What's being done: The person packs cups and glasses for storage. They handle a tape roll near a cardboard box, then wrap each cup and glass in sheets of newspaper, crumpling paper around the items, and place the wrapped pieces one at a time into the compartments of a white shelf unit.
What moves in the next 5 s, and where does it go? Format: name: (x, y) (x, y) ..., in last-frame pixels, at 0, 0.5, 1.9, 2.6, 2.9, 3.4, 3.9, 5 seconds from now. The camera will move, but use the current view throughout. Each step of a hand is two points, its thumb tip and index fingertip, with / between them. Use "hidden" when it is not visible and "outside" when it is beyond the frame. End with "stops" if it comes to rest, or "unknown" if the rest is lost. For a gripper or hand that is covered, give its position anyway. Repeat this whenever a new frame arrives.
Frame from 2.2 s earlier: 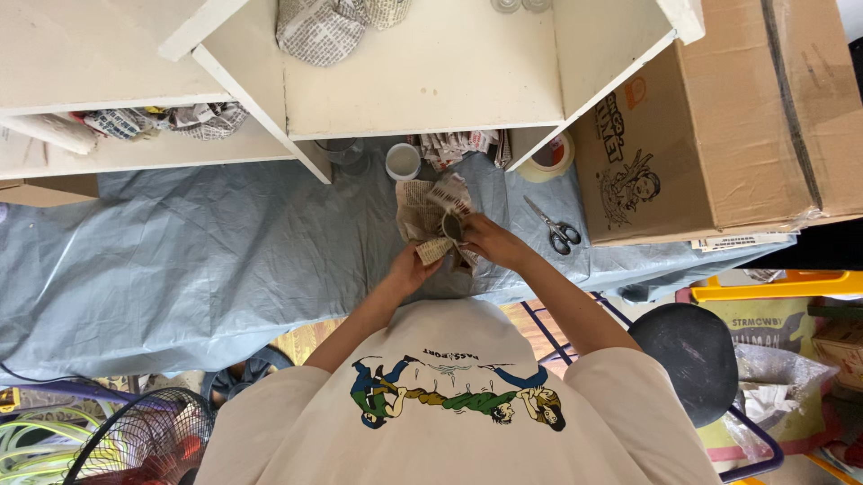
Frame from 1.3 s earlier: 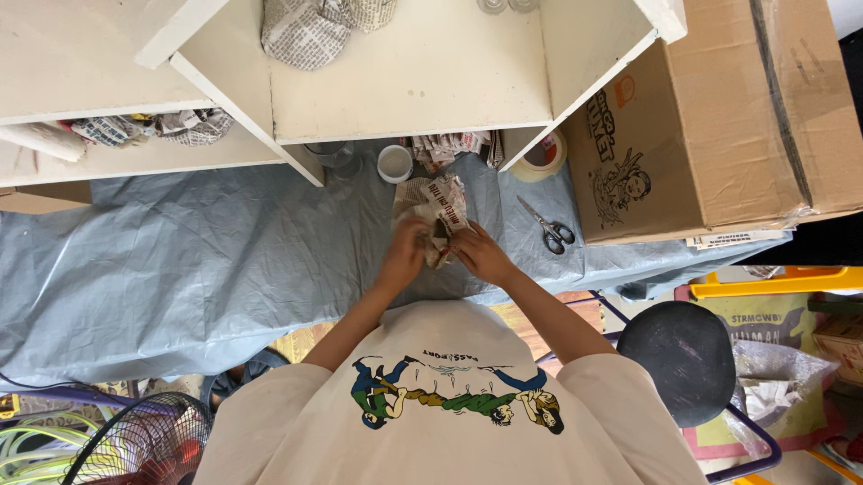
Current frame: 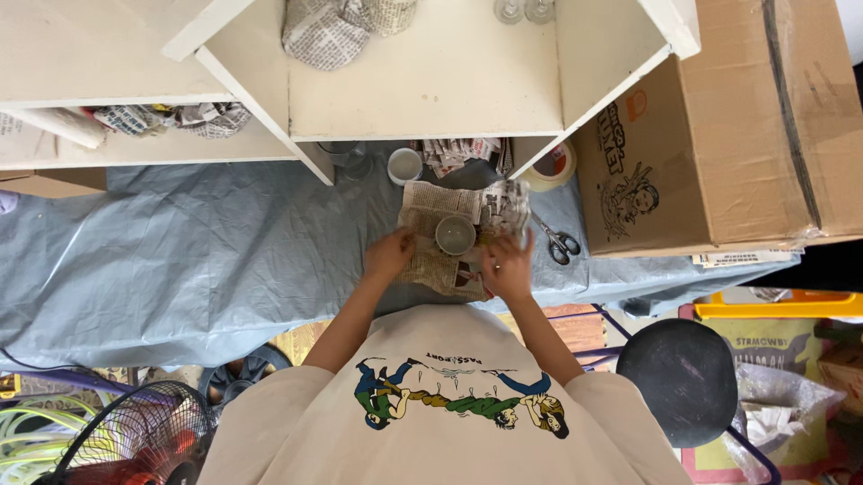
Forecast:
striped ceramic cup: (454, 236) (456, 236) (396, 160) stops
small white cup: (405, 166) (401, 167) (410, 236) (462, 242) (461, 241) (464, 241) hidden hidden
newspaper sheet with portrait photo: (456, 236) (463, 237) (463, 237) (463, 237) (464, 240) (477, 243) (468, 226) (458, 216)
left hand: (415, 236)/(413, 224) (403, 163)/(395, 178) (398, 242)/(396, 247) (443, 241)/(459, 204) (427, 231)/(398, 210) (448, 223)/(454, 235) (454, 251)/(463, 235) (460, 212)/(427, 192)
right hand: (481, 251)/(484, 252) (463, 232)/(466, 220) (435, 214)/(431, 203) (463, 221)/(467, 218) (464, 227)/(477, 216) (497, 257)/(497, 256) (475, 278)/(471, 248) (459, 256)/(459, 242)

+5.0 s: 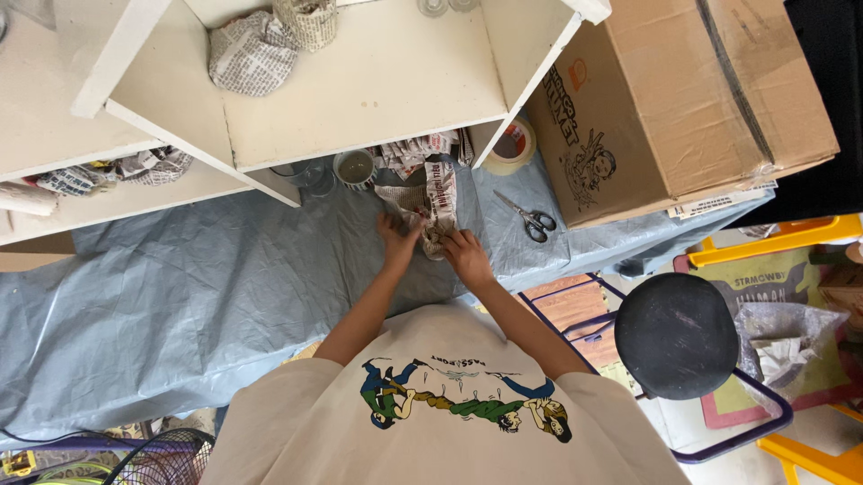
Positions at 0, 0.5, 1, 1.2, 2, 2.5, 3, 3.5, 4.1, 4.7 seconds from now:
newspaper sheet with portrait photo: (426, 210) (443, 210) (442, 213) (438, 224) (434, 228) (433, 228) (420, 210) (372, 199) (346, 75) outside
left hand: (429, 206)/(394, 192) (443, 234)/(442, 217) (441, 235)/(444, 225) (445, 239)/(448, 221) (437, 219)/(426, 206) (434, 218)/(428, 201) (422, 208)/(409, 186) (384, 200)/(372, 181) (344, 130)/(318, 106) (345, 107)/(324, 80)
right hand: (438, 249)/(436, 236) (437, 248)/(436, 236) (442, 190)/(435, 191) (443, 208)/(428, 203) (430, 229)/(428, 201) (442, 224)/(431, 201) (436, 211)/(419, 186) (392, 217)/(374, 169) (345, 107)/(367, 37) (357, 43)/outside

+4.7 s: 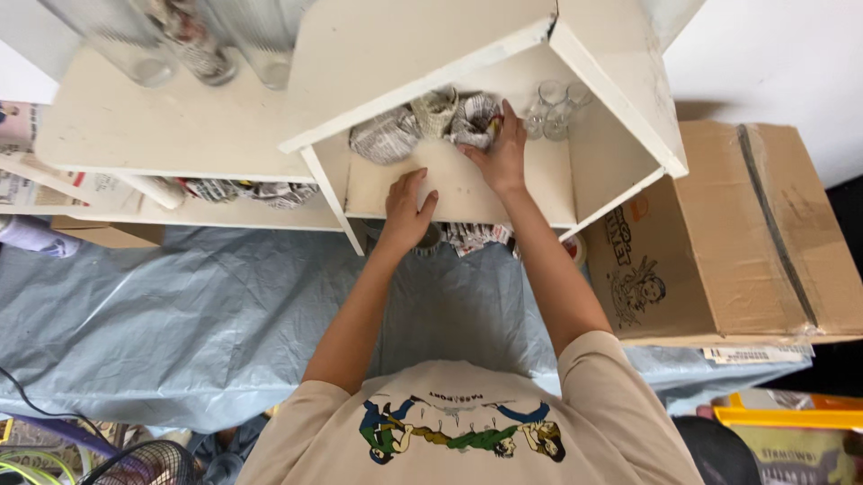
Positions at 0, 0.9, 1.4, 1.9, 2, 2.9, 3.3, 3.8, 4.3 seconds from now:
striped ceramic cup: (427, 240) (427, 240) (427, 240) (427, 240) (427, 240) (427, 240) (427, 240) (423, 235) (428, 266)
black-and-white newspaper piece: hidden (475, 235) (477, 245) (472, 268) (471, 279) (450, 308) (448, 305) (458, 308) (458, 308)
left hand: (435, 193)/(425, 169) (439, 286)/(445, 282) (445, 280)/(452, 277) (464, 290)/(465, 285) (466, 303)/(467, 295) (432, 314)/(428, 314) (426, 312)/(426, 314) (435, 258)/(432, 235) (430, 288)/(436, 283)
right hand: (459, 149)/(507, 99) (511, 179)/(501, 174) (517, 252)/(503, 246) (533, 308)/(505, 297) (529, 309)/(507, 301) (433, 322)/(428, 298) (441, 322)/(457, 289) (444, 321)/(455, 289) (494, 302)/(522, 286)

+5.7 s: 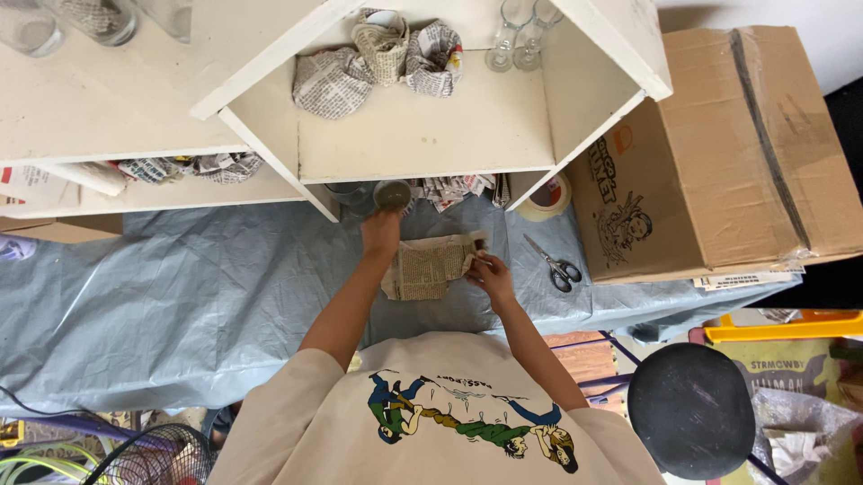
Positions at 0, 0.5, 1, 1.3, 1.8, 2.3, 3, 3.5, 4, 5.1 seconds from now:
black-and-white newspaper piece: (431, 265) (428, 266) (434, 270) (417, 264) (371, 261) (381, 258) stops
red and yellow printed newspaper piece: hidden hidden hidden (493, 184) (460, 243) (455, 241) (462, 243) (441, 249) (448, 254) (458, 269)
left hand: (403, 205)/(405, 204) (407, 200)/(392, 177) (409, 266)/(393, 250) (389, 266)/(385, 264) (325, 278)/(278, 288) (444, 255)/(434, 242) (443, 239)/(445, 236) (414, 244)/(429, 251) (399, 257)/(416, 258) (420, 266)/(415, 269)
right hand: (472, 254)/(473, 246) (460, 222)/(456, 192) (467, 199)/(476, 161) (485, 201)/(483, 183) (472, 273)/(473, 250) (459, 251)/(459, 240) (480, 244)/(481, 239) (471, 260)/(485, 233) (501, 257)/(494, 245) (488, 220)/(496, 196)

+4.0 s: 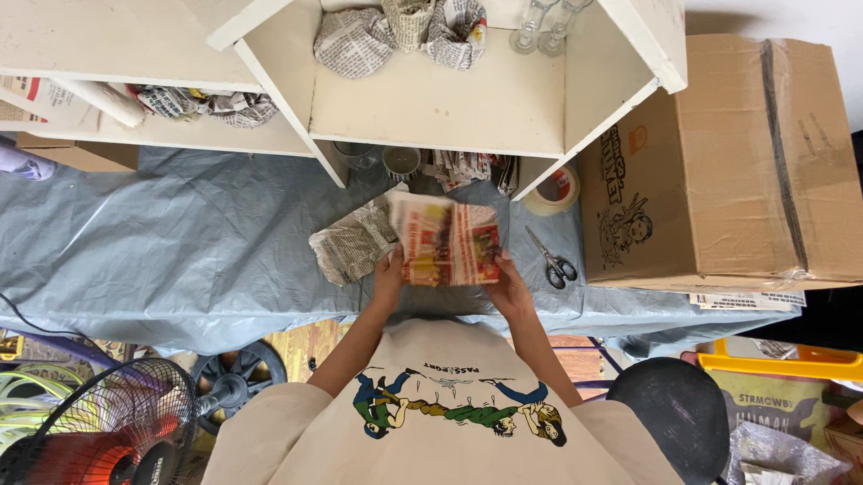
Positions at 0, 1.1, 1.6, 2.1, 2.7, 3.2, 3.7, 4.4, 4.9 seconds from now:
red and yellow printed newspaper piece: (446, 242) (455, 259) (467, 257) (465, 254) (482, 258) (488, 259) (481, 253) (486, 248) (483, 261)
small clear stemmed glass: (530, 26) (530, 26) (542, 19) (505, 209) (452, 249) hidden hidden hidden hidden
left hand: (398, 238)/(415, 242) (418, 250)/(413, 253) (424, 248)/(420, 247) (426, 255)/(425, 243) (439, 254)/(446, 248) (473, 247)/(458, 235) (466, 255)/(449, 249) (463, 254)/(456, 245) (477, 241)/(465, 241)
right hand: (498, 253)/(493, 241) (490, 214)/(500, 191) (532, 21)/outside (509, 198)/(546, 178) (444, 243)/(450, 237) (478, 281)/(481, 287) (465, 291)/(473, 270) (481, 266)/(485, 254) (473, 281)/(484, 257)

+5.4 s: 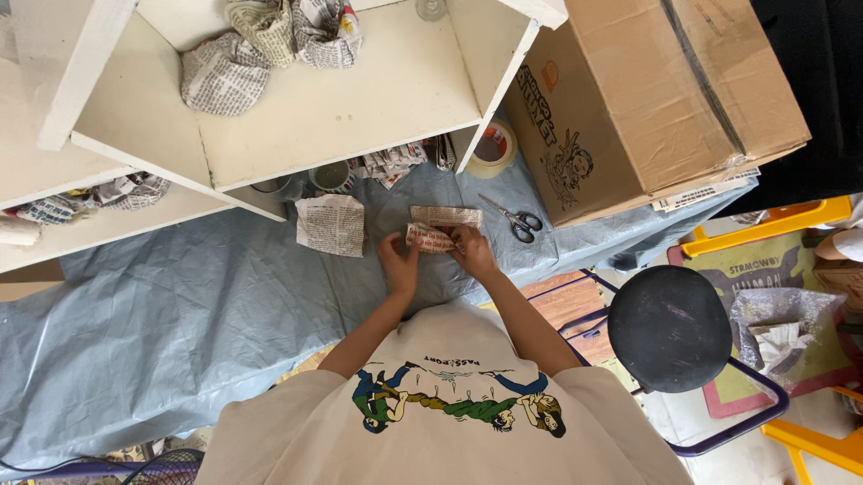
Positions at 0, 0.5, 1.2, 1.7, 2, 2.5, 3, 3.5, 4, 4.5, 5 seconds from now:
red and yellow printed newspaper piece: (441, 229) (442, 226) (445, 228) (443, 223) (440, 219) (435, 217) (437, 216) (436, 213) (392, 209) (323, 231) (260, 258)
left hand: (424, 230)/(402, 223) (433, 226)/(425, 223) (434, 225)/(418, 216) (433, 212)/(421, 211) (423, 201)/(399, 196) (420, 200)/(413, 191) (420, 202)/(418, 204) (416, 191)/(418, 199) (382, 188)/(360, 202) (297, 214)/(303, 226) (246, 248)/(250, 246)
right hand: (442, 246)/(447, 228) (441, 245)/(453, 223) (469, 227)/(477, 218) (451, 236)/(454, 209) (447, 224)/(447, 212) (443, 211)/(440, 206) (448, 206)/(451, 197) (450, 200)/(466, 194) (409, 209)/(412, 202) (332, 235)/(333, 221) (280, 265)/(262, 264)

